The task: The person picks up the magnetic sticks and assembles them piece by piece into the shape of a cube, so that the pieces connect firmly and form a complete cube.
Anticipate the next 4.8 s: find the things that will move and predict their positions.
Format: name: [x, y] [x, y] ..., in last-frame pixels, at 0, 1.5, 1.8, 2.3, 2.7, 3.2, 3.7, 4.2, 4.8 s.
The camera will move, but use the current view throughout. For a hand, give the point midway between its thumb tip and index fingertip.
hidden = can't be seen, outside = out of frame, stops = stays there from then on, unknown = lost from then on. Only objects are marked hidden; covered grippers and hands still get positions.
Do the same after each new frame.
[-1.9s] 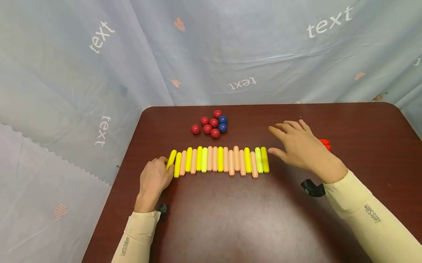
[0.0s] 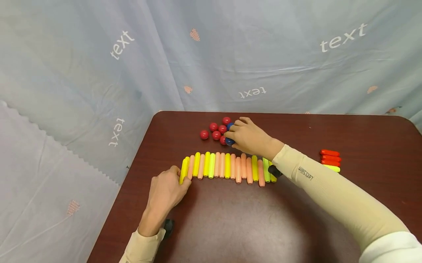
blue magnetic ball: [229, 140] [223, 196] [225, 197] stops
long yellow magnetic stick: [272, 174] [272, 174] [272, 174] [277, 173] [281, 172] [276, 187] [250, 195] [241, 198] [248, 198]
left hand: [174, 178] [213, 191] [217, 196] [221, 197] [222, 196] [220, 195] [223, 195] [224, 195] [226, 196]
right hand: [220, 143] [215, 192] [216, 197] [250, 172] [271, 170] [266, 184] [241, 193] [232, 195] [240, 183]

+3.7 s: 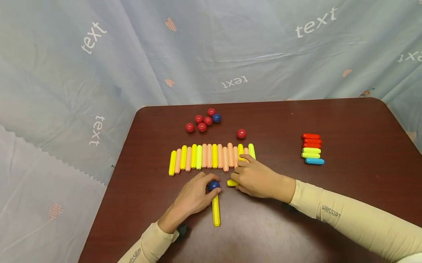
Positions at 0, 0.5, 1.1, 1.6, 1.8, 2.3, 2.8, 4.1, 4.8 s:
long yellow magnetic stick: [216, 210] [216, 211] [214, 212] [214, 212] [214, 212] [214, 211] [215, 210] [232, 239] [244, 231]
blue magnetic ball: [214, 186] [213, 187] [214, 187] [213, 188] [213, 188] [214, 187] [214, 186] [213, 223] [221, 230]
long yellow magnetic stick: [234, 183] [225, 186] [232, 186] [232, 187] [232, 187] [233, 185] [233, 185] [227, 207] [222, 208]
red magnetic ball: [241, 134] [241, 134] [241, 134] [262, 130] [264, 132] [271, 145] [264, 182] [247, 194] [226, 190]
left hand: [211, 186] [211, 186] [214, 187] [213, 188] [213, 188] [213, 187] [214, 186] [225, 185] [220, 182]
right hand: [228, 183] [220, 185] [227, 173] [250, 130] [252, 131] [257, 144] [247, 178] [232, 185] [246, 156]

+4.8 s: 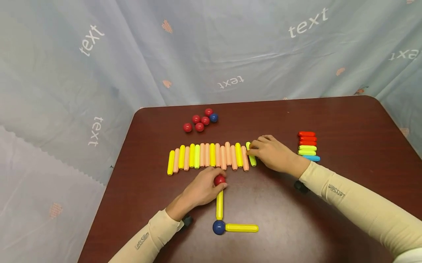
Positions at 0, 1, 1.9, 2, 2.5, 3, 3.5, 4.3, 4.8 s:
long lime magnetic stick: [251, 155] [236, 176] [230, 181] stops
blue magnetic ball: [214, 118] [214, 118] [214, 118] [214, 118] [214, 118] [214, 118] [214, 118] [214, 119] [225, 125]
right hand: [243, 154] [231, 177] [226, 182] [226, 182] [227, 184] [227, 167] [223, 127] [204, 120] [216, 126]

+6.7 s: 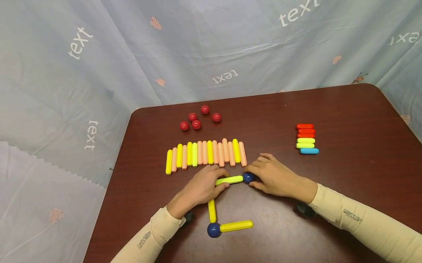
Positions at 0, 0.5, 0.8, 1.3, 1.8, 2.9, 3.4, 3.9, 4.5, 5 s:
long yellow magnetic stick: [237, 226] [238, 231] [242, 230] [250, 225] [256, 212] [261, 200] stops
blue magnetic ball: [214, 230] [216, 238] [223, 242] [238, 247] [253, 237] [268, 223] stops
long yellow magnetic stick: [212, 210] [212, 216] [212, 220] [220, 230] [231, 230] [245, 225] stops
red magnetic ball: hidden hidden hidden [201, 215] [209, 222] [222, 226] stops
long lime magnetic stick: [229, 180] [233, 181] [228, 181] [210, 200] [213, 202] [219, 203] stops
blue magnetic ball: [248, 178] [245, 178] [237, 176] [224, 178] [216, 177] stops
long peach magnetic stick: [243, 154] [243, 154] [243, 154] [242, 146] [257, 153] [236, 178] stops
red magnetic ball: [216, 118] [216, 118] [216, 118] [216, 118] [216, 118] [216, 118] [216, 118] [216, 118] [276, 152] [279, 152]
left hand: [220, 182] [231, 179] [229, 176] [219, 178] [214, 177] [214, 181] [217, 181] stops
right hand: [237, 178] [236, 177] [238, 165] [234, 153] [257, 157] [234, 179] [232, 179] [236, 178] [271, 150] [274, 151]

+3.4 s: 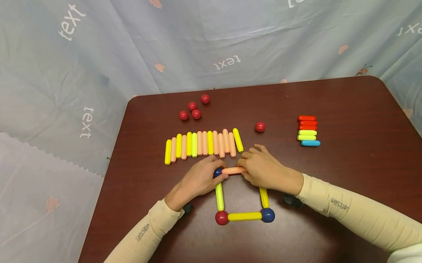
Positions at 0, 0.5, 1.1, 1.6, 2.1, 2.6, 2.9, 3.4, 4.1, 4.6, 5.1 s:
red magnetic ball: [260, 127] [260, 127] [284, 145] [285, 144] [264, 160] [256, 163] [256, 164] [255, 165] stops
right hand: [232, 171] [236, 170] [272, 143] [275, 144] [254, 160] [245, 164] [245, 165] [248, 165] [253, 186] [251, 185] [251, 183]

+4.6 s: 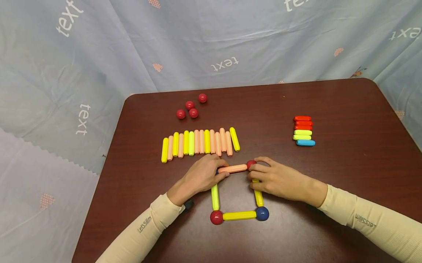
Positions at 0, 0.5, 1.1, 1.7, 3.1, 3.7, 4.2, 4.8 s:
long yellow magnetic stick: [258, 194] [257, 192] [258, 190] [258, 185] [258, 173] hidden hidden hidden
blue magnetic ball: [262, 213] [261, 212] [262, 209] [265, 201] [272, 191] hidden hidden hidden
long yellow magnetic stick: [239, 216] [239, 215] [240, 213] [244, 209] [253, 204] stops
red magnetic ball: [216, 217] [216, 218] [218, 216] [223, 216] [236, 215] stops
long lime magnetic stick: [215, 196] [214, 196] [215, 193] [217, 193] [224, 195] stops
red magnetic ball: [251, 165] [250, 166] [249, 164] [248, 160] [245, 157] stops
long yellow magnetic stick: [235, 139] [235, 139] [235, 139] [235, 139] [240, 142] [233, 179] stops
left hand: [219, 172] [219, 173] [210, 172] [206, 173] [207, 178] [208, 177] [209, 176] [220, 179]
right hand: [247, 184] [247, 182] [247, 180] [246, 177] [235, 148] [230, 182] stops

